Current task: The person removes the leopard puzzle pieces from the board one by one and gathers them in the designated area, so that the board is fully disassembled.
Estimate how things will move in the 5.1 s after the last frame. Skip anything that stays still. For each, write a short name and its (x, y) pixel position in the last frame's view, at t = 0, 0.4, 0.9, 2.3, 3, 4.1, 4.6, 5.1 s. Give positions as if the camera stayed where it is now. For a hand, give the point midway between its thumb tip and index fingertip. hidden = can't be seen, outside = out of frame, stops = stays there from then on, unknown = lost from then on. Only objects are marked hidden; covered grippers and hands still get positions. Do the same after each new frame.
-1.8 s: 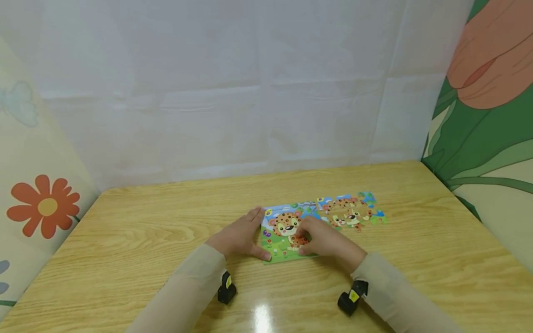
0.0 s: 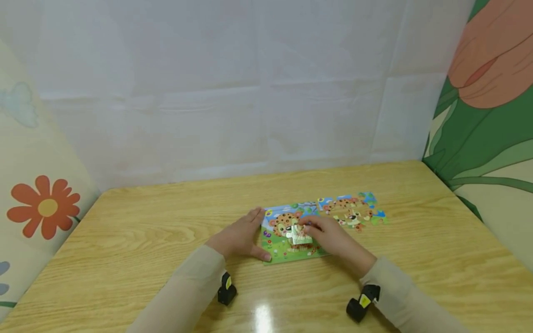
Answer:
leopard body puzzle piece: (301, 235) (310, 231) (322, 230) (355, 233) (364, 237) stops
right hand: (283, 226) (294, 222) (307, 220) (336, 221) (342, 226) (345, 229) (340, 223) (330, 220)

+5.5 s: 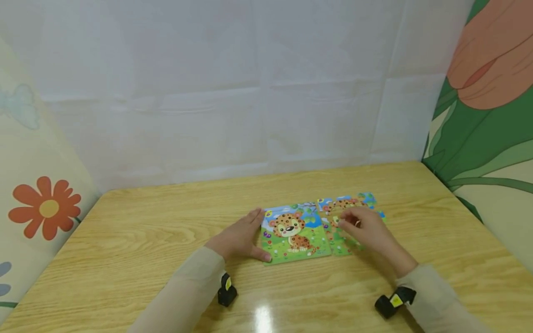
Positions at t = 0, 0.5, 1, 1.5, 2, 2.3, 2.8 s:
right hand: (320, 221) (307, 225) (294, 233) stops

